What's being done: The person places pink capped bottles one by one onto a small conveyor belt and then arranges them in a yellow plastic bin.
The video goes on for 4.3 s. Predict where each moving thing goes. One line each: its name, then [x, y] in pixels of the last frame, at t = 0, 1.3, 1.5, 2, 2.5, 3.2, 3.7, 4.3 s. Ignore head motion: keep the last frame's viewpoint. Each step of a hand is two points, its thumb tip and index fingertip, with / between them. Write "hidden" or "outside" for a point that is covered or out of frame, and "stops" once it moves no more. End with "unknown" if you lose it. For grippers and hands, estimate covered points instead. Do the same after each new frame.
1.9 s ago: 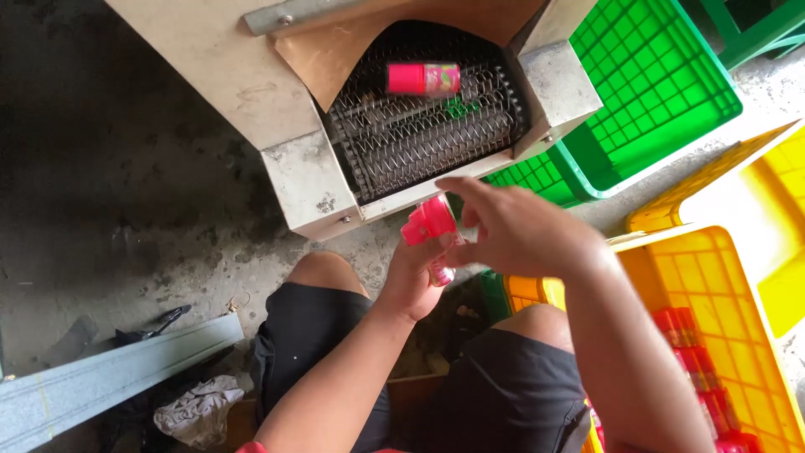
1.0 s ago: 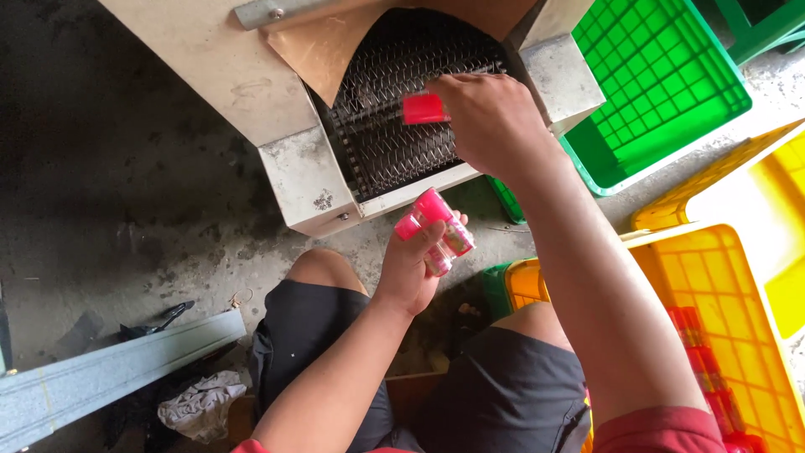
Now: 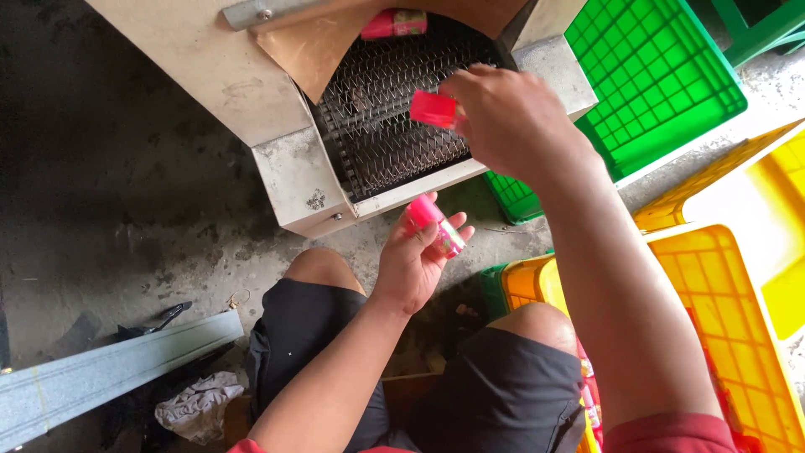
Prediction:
pink capped bottle: [440, 111] [401, 21] [401, 21] hidden hidden hidden hidden hidden
pink capped bottle: [435, 226] [436, 131] [423, 118] [416, 78] hidden hidden hidden hidden
left hand: [434, 221]/[434, 197] [432, 221]/[417, 202] [438, 220]/[427, 206] [489, 246]/[482, 227] [681, 411]/[680, 383] [714, 441]/[644, 407] [667, 400]/[635, 391] [672, 402]/[658, 388]
right hand: [464, 121]/[448, 98] [450, 143]/[452, 126] [453, 116]/[426, 108] [624, 276]/[624, 256] outside [672, 376]/[698, 370] [642, 395]/[666, 372] [662, 417]/[667, 392]

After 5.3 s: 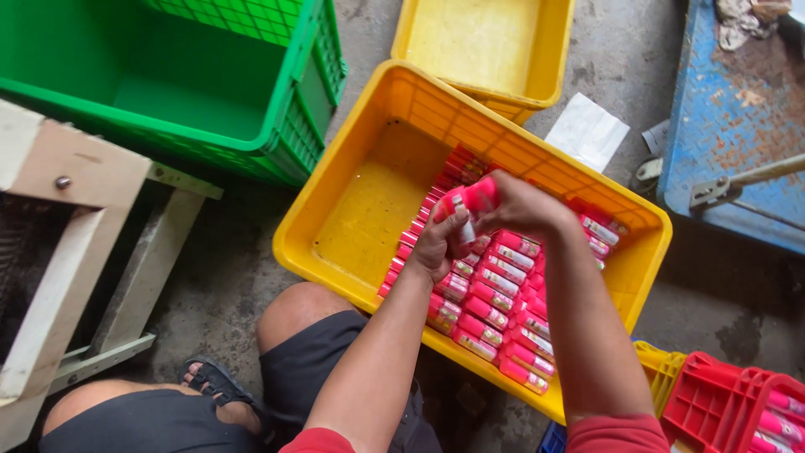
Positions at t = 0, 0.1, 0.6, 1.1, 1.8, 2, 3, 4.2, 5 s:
pink capped bottle: [487, 195] [486, 174] [217, 239] outside outside outside hidden hidden hidden
pink capped bottle: hidden hidden [206, 262] outside outside outside outside hidden hidden
pink capped bottle: [462, 219] [445, 207] outside hidden outside outside outside outside outside
pink capped bottle: hidden hidden hidden outside [2, 418] outside outside [36, 401] [14, 395]
left hand: [476, 202]/[463, 190] [460, 190]/[459, 169] [132, 321]/[175, 248] outside outside outside outside outside/[23, 326] outside
right hand: [457, 245]/[466, 203] [476, 211]/[484, 173] [240, 286]/[216, 216] outside outside outside outside outside outside

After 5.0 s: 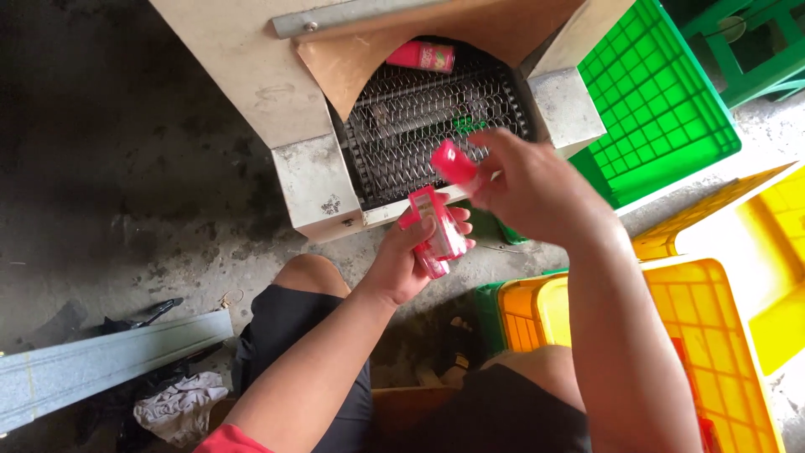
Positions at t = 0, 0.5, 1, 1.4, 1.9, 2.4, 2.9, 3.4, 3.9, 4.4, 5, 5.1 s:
pink capped bottle: [459, 169] [436, 115] [438, 58] [438, 58] hidden hidden hidden hidden hidden hidden hidden hidden
pink capped bottle: [438, 223] [446, 209] [454, 204] [482, 153] [443, 105] [445, 50] [445, 50] hidden hidden hidden hidden hidden
pink capped bottle: hidden [459, 220] [457, 222] [456, 224] [450, 214] [467, 207] [439, 117] [439, 57] [439, 57] hidden hidden hidden
pink capped bottle: [426, 252] [427, 250] [434, 253] [428, 249] [422, 242] [433, 250] [450, 239] [454, 228] [427, 131] [441, 85] hidden hidden
left hand: [431, 217]/[446, 197] [421, 215]/[448, 200] [436, 216]/[455, 196] [448, 219]/[448, 195] [436, 216]/[431, 187] [448, 225]/[437, 191] [456, 234]/[440, 214] [464, 233]/[438, 206] [468, 228]/[454, 214] [491, 253]/[487, 235] [659, 419]/[626, 386] [648, 425]/[594, 393]
right hand: [474, 200]/[466, 139] [463, 123]/[449, 118] [428, 234]/[422, 178] [458, 183]/[456, 130] [458, 126]/[444, 98] [445, 233]/[469, 195] [462, 135]/[450, 109] [449, 262]/[459, 202] [454, 134]/[441, 123] [623, 295]/[624, 276] [641, 413]/[652, 397] [618, 395]/[624, 382]

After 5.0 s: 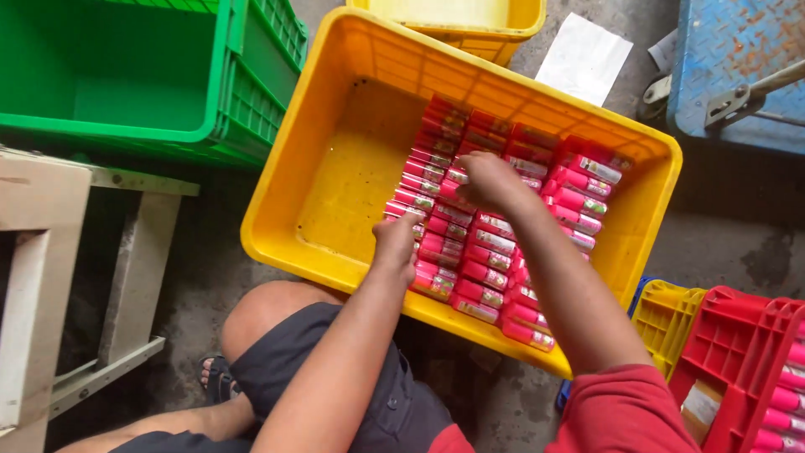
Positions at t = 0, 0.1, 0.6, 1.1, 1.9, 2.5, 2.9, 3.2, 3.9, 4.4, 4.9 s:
pink capped bottle: hidden hidden hidden hidden hidden [406, 149] [247, 145] [19, 283] outside outside outside
pink capped bottle: hidden hidden hidden hidden hidden hidden [249, 185] [51, 324] outside outside outside
pink capped bottle: hidden hidden hidden hidden hidden hidden hidden [28, 349] outside outside outside
pink capped bottle: hidden hidden hidden hidden hidden [393, 177] [214, 230] [3, 391] outside outside outside
pink capped bottle: hidden hidden hidden hidden [406, 220] [387, 204] [244, 251] [79, 385] [8, 437] [20, 428] [41, 424]
left hand: [431, 214]/[405, 207] [438, 222]/[401, 237] [418, 232]/[382, 252] [405, 212]/[367, 233] [414, 199]/[407, 193] [399, 169]/[392, 161] [220, 204]/[222, 158] [20, 359]/[29, 279] outside outside outside
right hand: [460, 194]/[457, 171] [442, 197]/[437, 180] [417, 223]/[415, 204] [407, 220]/[417, 200] [410, 193]/[414, 202] [393, 190]/[397, 165] [247, 218]/[262, 147] [79, 358]/[50, 284] outside outside outside

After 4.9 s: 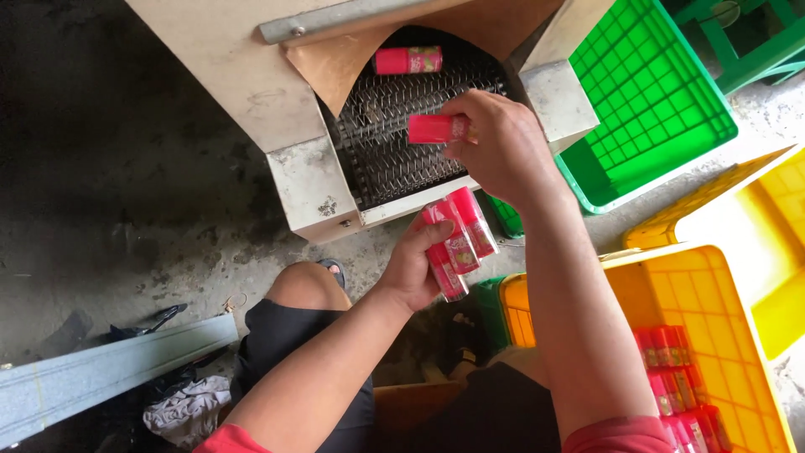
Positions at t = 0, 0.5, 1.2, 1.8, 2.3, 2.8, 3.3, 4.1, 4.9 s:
pink capped bottle: [439, 128] [422, 108] [422, 108] hidden hidden hidden hidden hidden hidden
pink capped bottle: [473, 221] [452, 204] [453, 145] [423, 101] [423, 101] hidden hidden hidden hidden
pink capped bottle: [453, 235] [428, 223] [438, 229] [433, 225] [454, 153] [423, 118] [412, 71] hidden hidden
pink capped bottle: hidden hidden hidden hidden [448, 242] [457, 223] [440, 211] [431, 123] [401, 58]
pink capped bottle: [444, 268] [425, 256] [432, 265] [427, 260] [447, 277] [442, 266] [428, 261] [436, 273] [424, 216]
left hand: [449, 218]/[451, 208] [424, 208]/[426, 194] [438, 219]/[436, 202] [431, 214]/[431, 195] [457, 245]/[452, 213] [460, 236]/[455, 213] [446, 228]/[423, 195] [448, 225]/[431, 210] [431, 218]/[406, 199]
right hand: [443, 154]/[445, 114] [450, 152]/[450, 127] [456, 173]/[442, 117] [455, 162]/[436, 141] [469, 177]/[467, 128] [446, 134]/[425, 101] [446, 245]/[439, 191] [458, 145]/[443, 109] [419, 265]/[433, 200]

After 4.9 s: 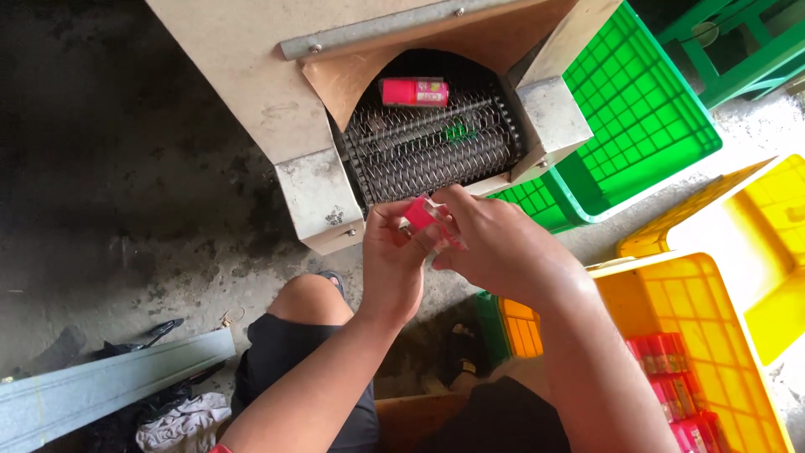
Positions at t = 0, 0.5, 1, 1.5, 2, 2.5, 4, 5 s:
pink capped bottle: [431, 225] [433, 144] [454, 116] hidden hidden hidden hidden hidden
bunch of pink capped bottles: hidden hidden hidden [627, 356] [627, 356] [617, 355] [651, 363] [588, 301]
left hand: [437, 228]/[412, 210] [449, 231]/[432, 215] [469, 246]/[461, 234] [613, 322]/[615, 299] [644, 378]/[594, 354] [647, 363]/[616, 365] [652, 364]/[645, 352] [562, 294]/[578, 294]
right hand: [427, 273]/[439, 211] [447, 156]/[442, 137] [518, 156]/[494, 126] [676, 402]/[678, 386] [673, 376]/[694, 363] [636, 351]/[643, 346] [654, 361]/[644, 361] [601, 316]/[620, 272]

